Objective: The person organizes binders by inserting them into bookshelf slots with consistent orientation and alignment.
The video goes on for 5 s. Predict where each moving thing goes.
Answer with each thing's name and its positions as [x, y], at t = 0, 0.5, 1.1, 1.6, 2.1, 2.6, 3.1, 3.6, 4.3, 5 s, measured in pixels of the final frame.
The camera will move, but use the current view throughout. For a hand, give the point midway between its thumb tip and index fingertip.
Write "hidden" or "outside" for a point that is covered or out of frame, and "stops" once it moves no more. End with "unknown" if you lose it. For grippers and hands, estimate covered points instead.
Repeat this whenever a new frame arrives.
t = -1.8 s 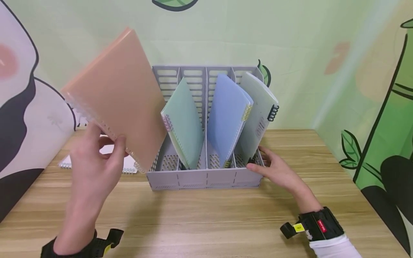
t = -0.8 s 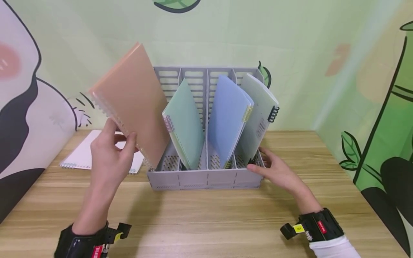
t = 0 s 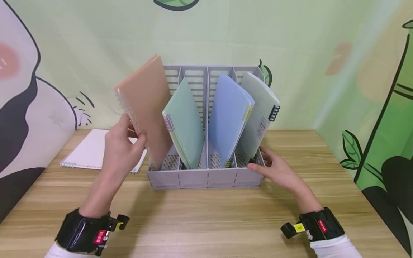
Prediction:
peach spiral binder notebook: [148, 108] [155, 107] [160, 108] [160, 108] [164, 108] [165, 110] [164, 119] stops
left hand: [145, 127] [152, 127] [158, 128] [161, 131] [166, 132] [165, 137] [168, 134] [153, 127] [131, 139] [123, 154]

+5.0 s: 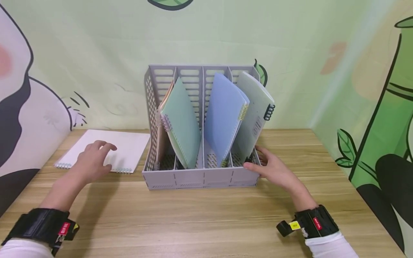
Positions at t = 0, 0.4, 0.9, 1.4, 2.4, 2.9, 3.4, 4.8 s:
left hand: [119, 154] [118, 162] [118, 162] [118, 162] [120, 159] [117, 155] [115, 160] [110, 153]

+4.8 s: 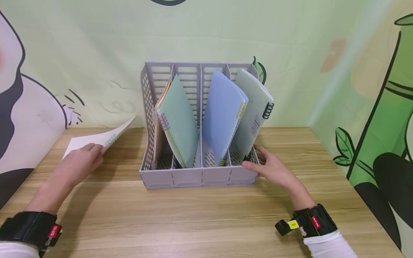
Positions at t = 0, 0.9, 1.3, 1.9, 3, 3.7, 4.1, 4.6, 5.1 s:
translucent white spiral binder notebook: [100, 140] [111, 130] [112, 122] [106, 122] [107, 120] stops
left hand: [106, 152] [106, 146] [103, 143] [100, 136] [100, 131] [105, 132] stops

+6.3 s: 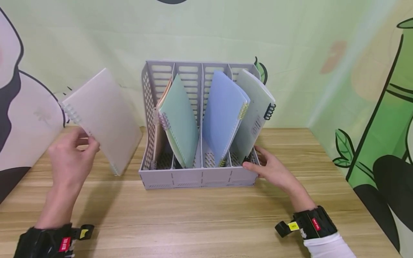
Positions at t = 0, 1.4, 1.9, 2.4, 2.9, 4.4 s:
translucent white spiral binder notebook: [105, 119] [91, 110] [78, 104] [68, 99] [80, 97] [119, 96]
left hand: [98, 134] [79, 128] [70, 126] [62, 125] [72, 124] [112, 117]

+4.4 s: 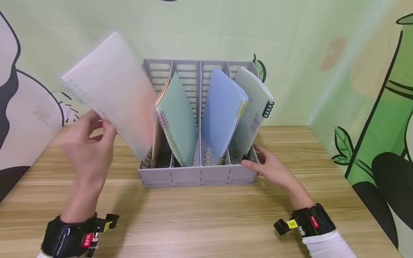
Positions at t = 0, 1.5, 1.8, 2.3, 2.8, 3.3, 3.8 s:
translucent white spiral binder notebook: [116, 95] [146, 102] [149, 102] [151, 104] [157, 105] [163, 108] [164, 109]
left hand: [109, 116] [139, 123] [143, 123] [148, 124] [156, 124] [160, 123] [162, 126]

